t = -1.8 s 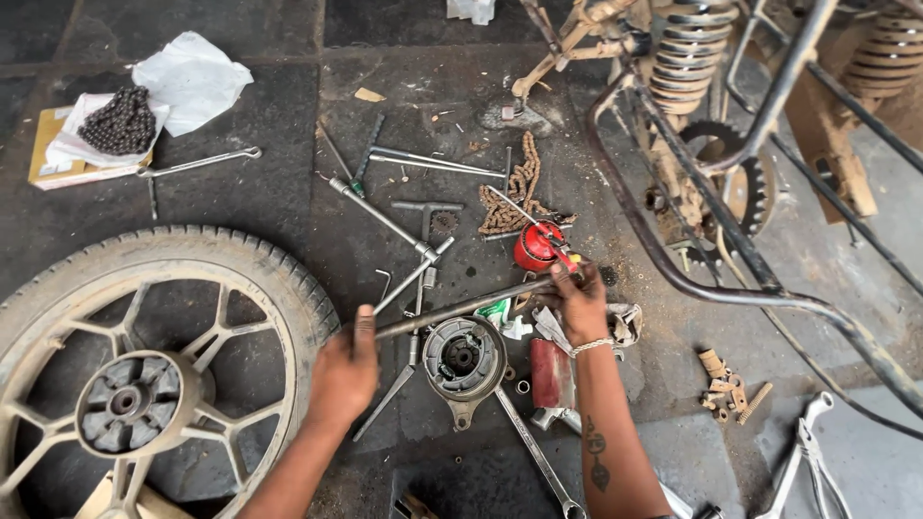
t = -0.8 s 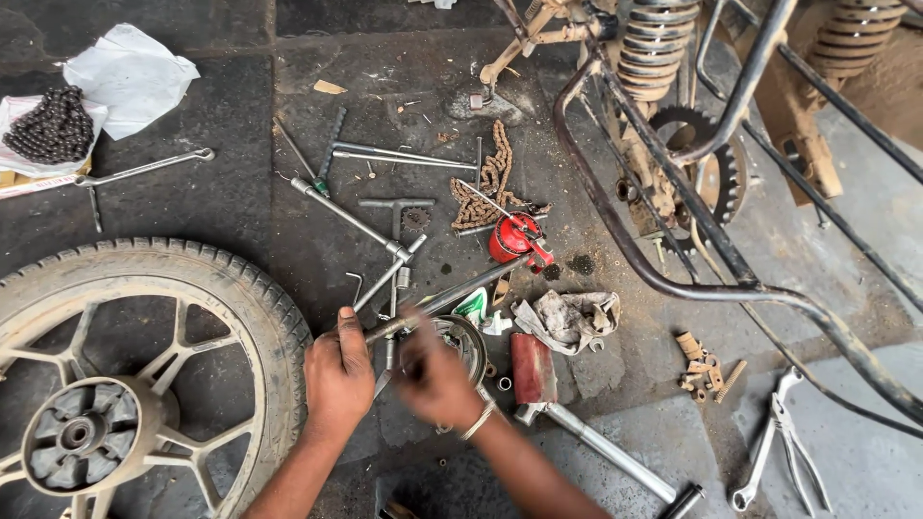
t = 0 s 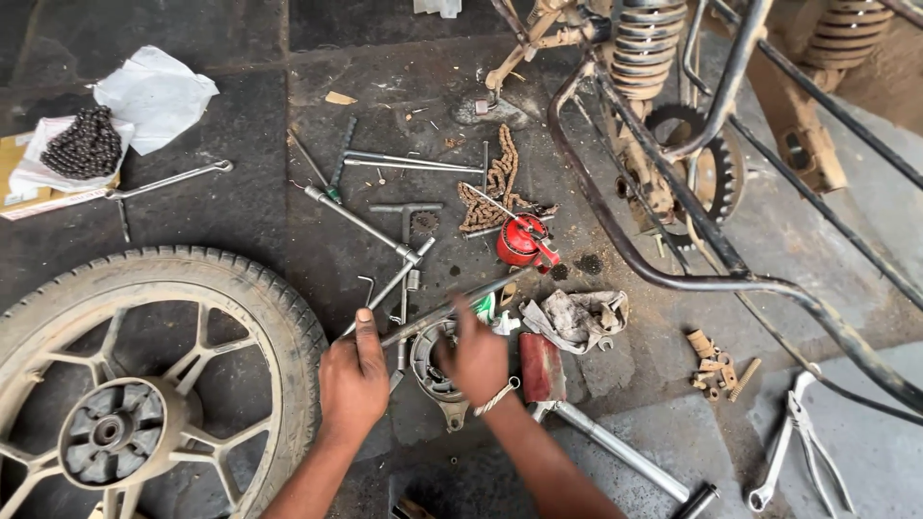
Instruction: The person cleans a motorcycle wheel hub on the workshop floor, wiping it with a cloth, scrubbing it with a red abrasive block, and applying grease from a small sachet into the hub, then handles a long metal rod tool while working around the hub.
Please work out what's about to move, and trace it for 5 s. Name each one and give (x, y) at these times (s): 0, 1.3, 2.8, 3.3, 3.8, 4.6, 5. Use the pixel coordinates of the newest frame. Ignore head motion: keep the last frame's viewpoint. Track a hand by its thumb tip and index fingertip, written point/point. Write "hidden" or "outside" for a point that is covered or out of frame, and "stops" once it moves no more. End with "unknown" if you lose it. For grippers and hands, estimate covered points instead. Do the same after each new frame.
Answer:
long metal axle rod: (444, 310) (464, 309) (419, 308) (425, 329) (410, 315) (407, 304) (414, 298)
left hand: (365, 316)/(374, 372) (361, 327)/(362, 368) (317, 323)/(324, 350) (332, 327)/(333, 343) (295, 316)/(310, 342) (273, 309)/(308, 348) (284, 323)/(302, 344)
right hand: (440, 333)/(457, 289) (607, 264)/(538, 265) (487, 317)/(490, 297) (351, 434)/(363, 333) (500, 304)/(527, 257) (508, 303)/(519, 266) (587, 267)/(526, 263)

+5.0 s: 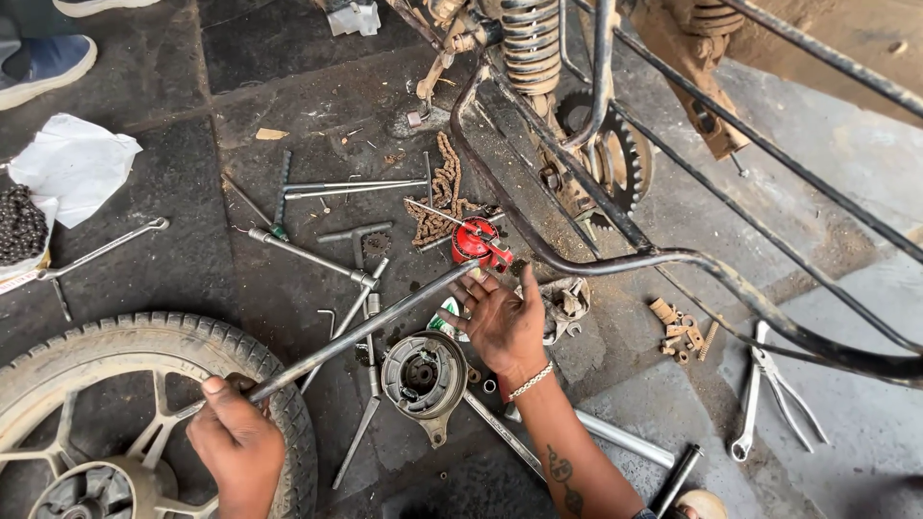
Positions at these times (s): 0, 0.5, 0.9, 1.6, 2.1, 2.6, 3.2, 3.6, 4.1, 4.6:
long metal axle rod: (362, 330) (376, 337) (387, 340) (383, 327) (384, 330) (399, 334) (381, 322) (418, 289) (430, 282) (424, 278)
left hand: (222, 387)/(251, 403) (248, 374)/(278, 415) (271, 376)/(291, 420) (277, 377)/(292, 421) (274, 379)/(289, 422) (280, 377)/(307, 399) (258, 376)/(289, 411) (303, 339)/(340, 369) (312, 332)/(353, 344) (314, 321)/(349, 353)
right hand: (531, 265)/(471, 271) (545, 257)/(469, 259) (552, 249)/(472, 252) (455, 303)/(464, 253) (485, 284)/(493, 246) (545, 257)/(475, 269) (434, 305)/(458, 237) (484, 365)/(490, 338) (541, 297)/(535, 291) (520, 220)/(507, 227)

